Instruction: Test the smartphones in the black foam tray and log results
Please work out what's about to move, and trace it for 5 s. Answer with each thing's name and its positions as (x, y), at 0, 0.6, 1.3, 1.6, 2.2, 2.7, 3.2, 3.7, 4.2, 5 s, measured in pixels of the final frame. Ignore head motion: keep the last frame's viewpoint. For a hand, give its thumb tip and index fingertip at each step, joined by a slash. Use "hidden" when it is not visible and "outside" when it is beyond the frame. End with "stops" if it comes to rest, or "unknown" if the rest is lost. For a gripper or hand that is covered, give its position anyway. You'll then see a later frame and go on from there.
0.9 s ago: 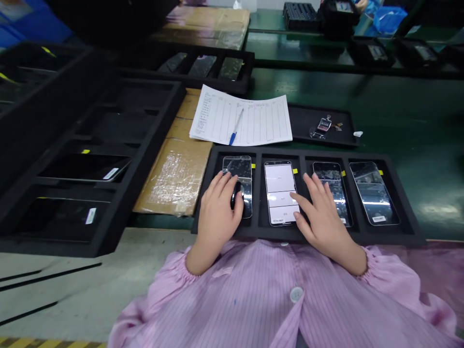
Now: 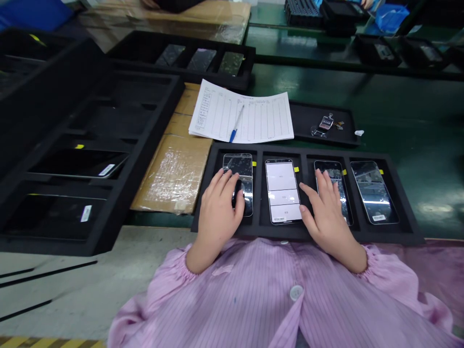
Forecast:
smartphone with yellow tab: (283, 191) (283, 191) (283, 191) (283, 191) (283, 191) (283, 191) (283, 191) (287, 189) (292, 187) (285, 188)
left hand: (241, 191)/(241, 176) (241, 192)/(242, 176) (242, 191)/(241, 177) (241, 191)/(240, 176) (242, 191)/(240, 176) (241, 192)/(241, 176) (286, 212)/(279, 178) (287, 182)/(266, 166) (287, 172)/(295, 175) (271, 191)/(282, 180)
right hand: (301, 206)/(299, 187) (303, 206)/(297, 192) (302, 206)/(297, 193) (302, 206)/(297, 193) (296, 213)/(294, 192) (293, 200)/(302, 171) (307, 202)/(308, 184) (324, 204)/(318, 189) (329, 203)/(318, 192) (297, 206)/(291, 182)

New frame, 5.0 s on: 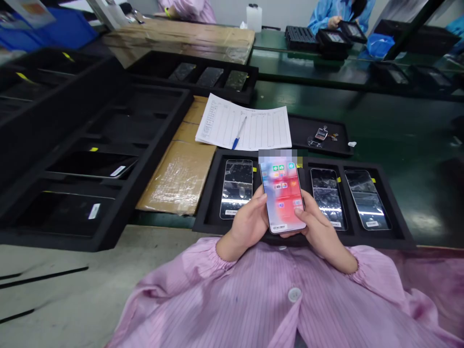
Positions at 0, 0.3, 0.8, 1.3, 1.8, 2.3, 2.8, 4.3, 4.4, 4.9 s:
smartphone with yellow tab: (283, 192) (283, 193) (286, 195) (287, 197) (288, 196) stops
left hand: (270, 193)/(280, 184) (271, 194)/(282, 181) (273, 196)/(285, 183) (271, 197)/(283, 185) (279, 225)/(284, 184) (294, 216)/(289, 179) (293, 231)/(293, 181) (286, 226)/(291, 184) (285, 227)/(291, 184) (279, 226)/(290, 185)
right hand: (293, 209)/(288, 187) (305, 216)/(301, 191) (308, 230)/(293, 206) (310, 227)/(300, 197) (300, 212)/(301, 180) (298, 213)/(304, 180) (294, 201)/(300, 185) (302, 216)/(311, 180) (307, 213)/(323, 178) (323, 226)/(313, 213)

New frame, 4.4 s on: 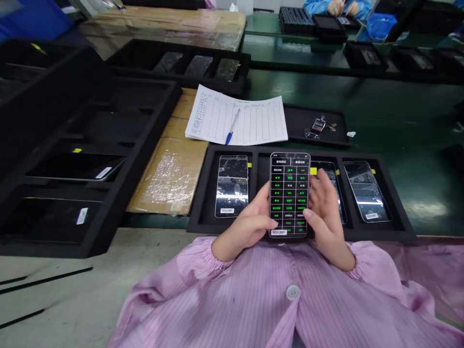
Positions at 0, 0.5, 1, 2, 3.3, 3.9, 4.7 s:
smartphone with yellow tab: (289, 194) (288, 194) (288, 196) (276, 190) stops
left hand: (281, 226)/(287, 180) (275, 224)/(287, 181) (274, 224)/(285, 182) (251, 180)/(241, 149) (238, 177)/(251, 155) stops
right hand: (304, 210)/(320, 172) (321, 223)/(310, 210) (325, 213)/(320, 193) (361, 193)/(355, 188) (315, 195)/(326, 180) (363, 185)/(372, 186) (370, 185)/(367, 184)

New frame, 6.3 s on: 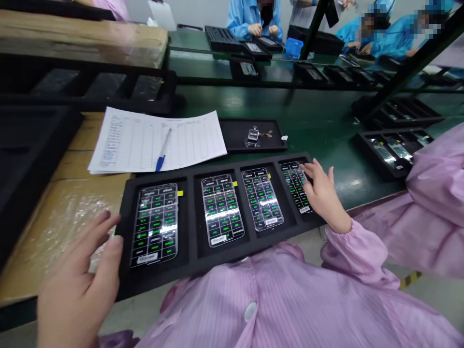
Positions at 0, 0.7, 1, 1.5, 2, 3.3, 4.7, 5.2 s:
right hand: (309, 183)/(302, 168) (236, 205)/(223, 194) (238, 208)/(225, 194) (242, 216)/(228, 202) (242, 218)/(230, 202) (243, 215)/(236, 202) (229, 209)/(222, 194) (231, 217)/(219, 203)

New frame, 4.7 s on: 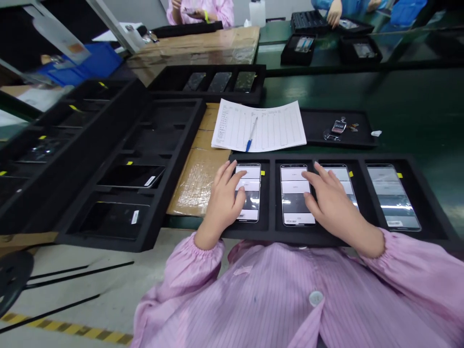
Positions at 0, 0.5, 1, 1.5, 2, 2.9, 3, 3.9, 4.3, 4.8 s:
left hand: (241, 187)/(247, 174) (247, 187)/(250, 169) (248, 185)/(252, 170) (245, 199)/(250, 183) (245, 207)/(254, 181) (250, 198)/(263, 174) unknown
right hand: (307, 193)/(300, 178) (308, 200)/(298, 185) (323, 200)/(311, 189) (344, 187)/(338, 174) (345, 191)/(338, 180) (416, 196)/(397, 186) (419, 199)/(399, 190) (413, 193)/(400, 179) (357, 192)/(343, 182) (320, 196)/(307, 182)

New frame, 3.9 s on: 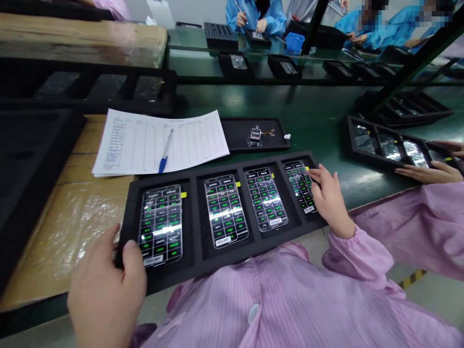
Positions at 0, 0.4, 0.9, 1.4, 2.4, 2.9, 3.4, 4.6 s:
smartphone with yellow tab: (160, 225) (160, 225) (160, 225) (160, 225) hidden hidden (171, 231) (170, 232)
left hand: (136, 237)/(117, 223) (139, 236)/(140, 214) (166, 232)/(173, 211) (128, 205)/(139, 195) unknown
right hand: (315, 185)/(307, 175) (276, 197)/(265, 189) (244, 211)/(231, 199) (306, 166)/(298, 164) unknown

